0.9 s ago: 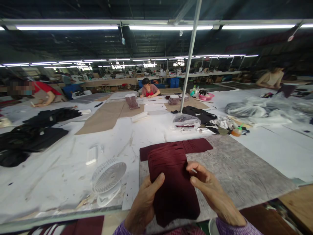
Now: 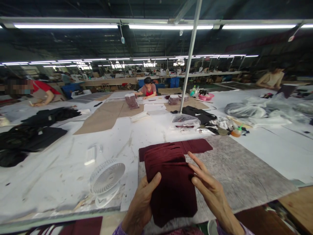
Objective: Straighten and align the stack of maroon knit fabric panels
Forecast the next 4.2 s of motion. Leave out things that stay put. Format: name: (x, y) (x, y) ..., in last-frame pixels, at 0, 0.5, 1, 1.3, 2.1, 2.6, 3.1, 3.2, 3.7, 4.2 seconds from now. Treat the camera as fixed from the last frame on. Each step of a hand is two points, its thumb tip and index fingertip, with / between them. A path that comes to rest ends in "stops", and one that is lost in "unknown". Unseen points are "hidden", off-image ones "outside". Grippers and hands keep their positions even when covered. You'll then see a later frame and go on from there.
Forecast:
stack of maroon knit fabric panels: (170, 185) (169, 186) (169, 186) (171, 187) (171, 189) (167, 189) (166, 187) (166, 187) (166, 189) (170, 188)
left hand: (163, 172)/(167, 164) (162, 174)/(167, 168) (161, 174)/(167, 167) (163, 175)/(167, 166) (166, 180)/(164, 164) (163, 179)/(165, 171) (162, 180)/(162, 167) (161, 180)/(161, 166) (161, 182)/(163, 172) (151, 170)/(162, 165)
right hand: (192, 178)/(188, 166) (188, 177)/(186, 171) (189, 180)/(181, 173) (182, 183)/(175, 180) (178, 180)/(173, 178) (180, 176)/(179, 164) (176, 173)/(177, 175) (176, 173)/(176, 174) (179, 175)/(177, 164) (176, 177)/(173, 178)

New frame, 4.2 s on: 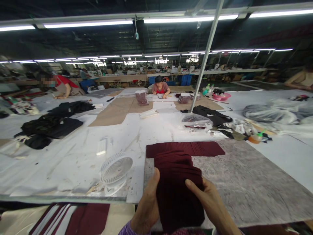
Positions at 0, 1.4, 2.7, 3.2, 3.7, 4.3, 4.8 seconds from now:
stack of maroon knit fabric panels: (179, 190) (176, 185) (184, 195) (185, 191) (181, 191) (175, 190) (169, 182)
left hand: (160, 169)/(171, 165) (153, 163)/(163, 156) (179, 185)/(179, 174) (181, 183)/(181, 173) (176, 180)/(177, 171) (172, 181)/(174, 171) (163, 171)/(163, 160)
right hand: (185, 180)/(182, 180) (186, 183)/(184, 180) (195, 179)/(193, 164) (191, 174)/(187, 168) (190, 175)/(191, 165) (191, 180)/(187, 169) (184, 203)/(173, 188)

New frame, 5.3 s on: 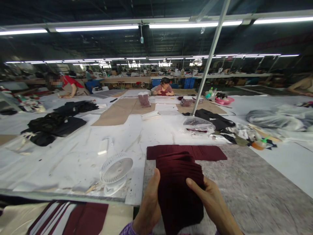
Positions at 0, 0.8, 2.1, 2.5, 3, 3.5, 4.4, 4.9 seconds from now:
stack of maroon knit fabric panels: (180, 191) (179, 191) (175, 189) (174, 189) (175, 188) (174, 187) (170, 185) (170, 186)
left hand: (158, 167)/(171, 164) (173, 180)/(170, 164) unknown
right hand: (186, 179)/(182, 175) (185, 179)/(182, 169) (181, 181)/(178, 179) (180, 183)/(179, 184) (182, 181)/(177, 177) (180, 180)/(177, 177) (180, 191)/(174, 173) (179, 183)/(173, 173)

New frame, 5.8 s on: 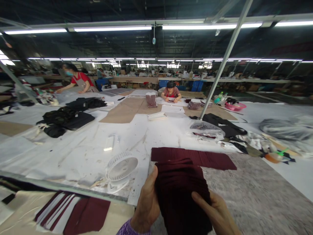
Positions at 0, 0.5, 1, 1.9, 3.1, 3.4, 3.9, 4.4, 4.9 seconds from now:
left hand: (157, 166)/(169, 161) (155, 169)/(168, 161) (178, 188)/(177, 173) (177, 185)/(178, 175) (159, 166)/(173, 159) (172, 201)/(177, 174) (176, 184)/(174, 169) (175, 187)/(177, 173) (178, 187)/(180, 172)
right hand: (192, 191)/(191, 198) (191, 190)/(191, 197) (191, 188)/(186, 185) (198, 203)/(186, 181) (196, 193)/(193, 196) (194, 192)/(191, 194) (199, 184)/(201, 170) (190, 181)/(190, 170) (188, 176)/(189, 180)

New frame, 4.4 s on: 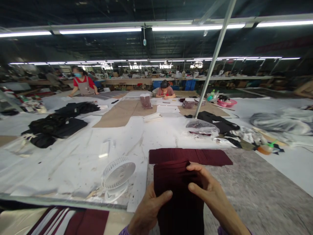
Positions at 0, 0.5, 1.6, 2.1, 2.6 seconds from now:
stack of maroon knit fabric panels: (179, 197) (179, 198) (187, 203) (186, 202) (181, 197)
left hand: (173, 192)/(175, 177) (176, 192)/(177, 176) (182, 189)/(181, 177) (179, 187)/(179, 175) (176, 183)/(169, 164)
right hand: (188, 184)/(188, 172) (186, 179)/(187, 182) (203, 188)/(200, 173) (202, 194)/(195, 183) (191, 189)/(184, 186)

